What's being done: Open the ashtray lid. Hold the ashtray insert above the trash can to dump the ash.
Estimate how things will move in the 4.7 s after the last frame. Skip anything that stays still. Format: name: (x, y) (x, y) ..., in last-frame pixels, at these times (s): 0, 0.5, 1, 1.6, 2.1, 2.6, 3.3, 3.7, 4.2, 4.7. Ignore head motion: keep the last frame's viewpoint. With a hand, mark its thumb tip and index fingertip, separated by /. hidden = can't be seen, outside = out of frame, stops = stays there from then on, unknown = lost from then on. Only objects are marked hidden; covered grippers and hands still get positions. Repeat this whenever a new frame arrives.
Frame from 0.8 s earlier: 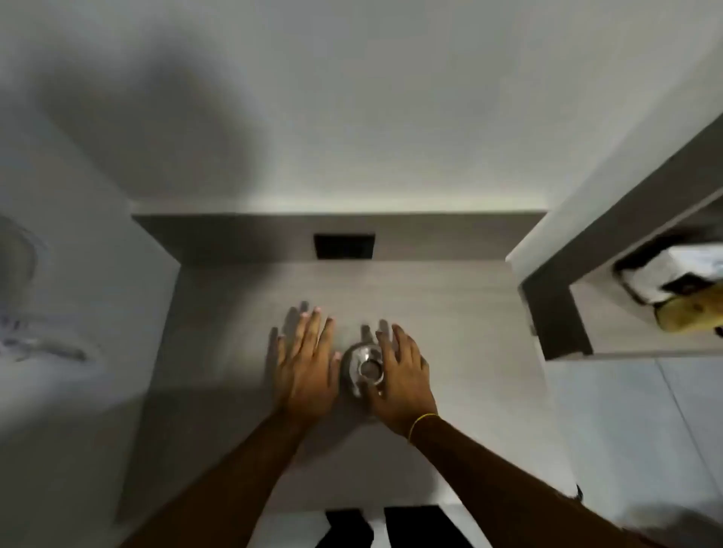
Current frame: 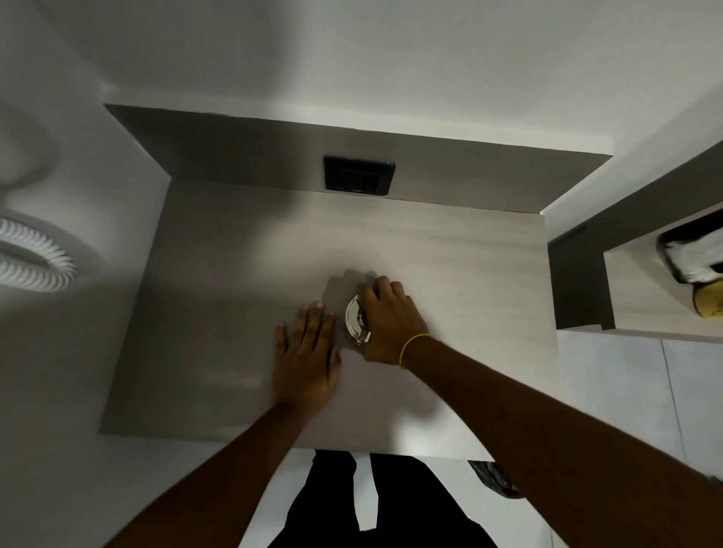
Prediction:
metal ashtray lid with center hole: (364, 320) (358, 321) (363, 319) (421, 314) stops
round steel ashtray bowl: hidden hidden hidden (371, 316) (371, 316) (379, 309) (622, 441) (608, 482) (533, 455) (527, 452)
left hand: (334, 347)/(326, 317) (332, 350)/(325, 318) (332, 350)/(324, 319) (329, 350)/(322, 317) (334, 351)/(328, 317) (342, 368)/(334, 332) (503, 431)/(534, 402) (517, 441)/(557, 419) (518, 443)/(546, 422) (519, 443)/(543, 423)
right hand: (363, 348)/(365, 295) (361, 351)/(358, 296) (364, 350)/(358, 291) (412, 342)/(421, 285) (405, 314)/(412, 276) (408, 294)/(394, 290) (624, 467)/(654, 458) (600, 485)/(628, 467) (540, 467)/(545, 441) (532, 462)/(535, 435)

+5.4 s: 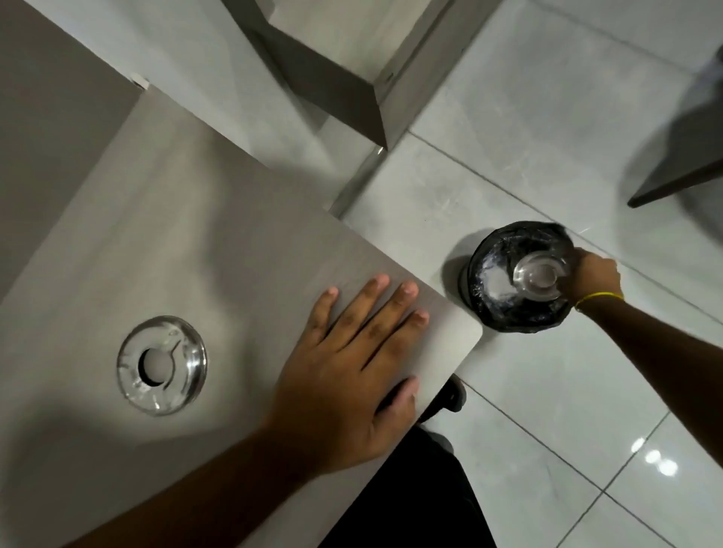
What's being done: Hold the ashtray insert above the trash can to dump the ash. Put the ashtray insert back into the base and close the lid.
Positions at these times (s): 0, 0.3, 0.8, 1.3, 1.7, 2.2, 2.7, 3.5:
metal ashtray lid with center hole: (162, 365) (162, 365) (162, 365) (162, 365) (162, 365) (159, 365) (84, 413) outside
round steel ashtray bowl: (541, 276) (579, 271) (201, 303) (50, 455) (44, 485) (47, 486) (47, 486) hidden
left hand: (403, 374)/(411, 309) (414, 382)/(423, 315) (425, 410)/(399, 311) outside/(91, 511) outside/(70, 535) outside/(77, 533) outside/(79, 533) outside
right hand: (561, 283)/(565, 267) (614, 285)/(606, 265) (280, 282)/(268, 294) (99, 402)/(94, 407) (82, 428)/(84, 429) (127, 453)/(79, 368) outside/(11, 410) outside

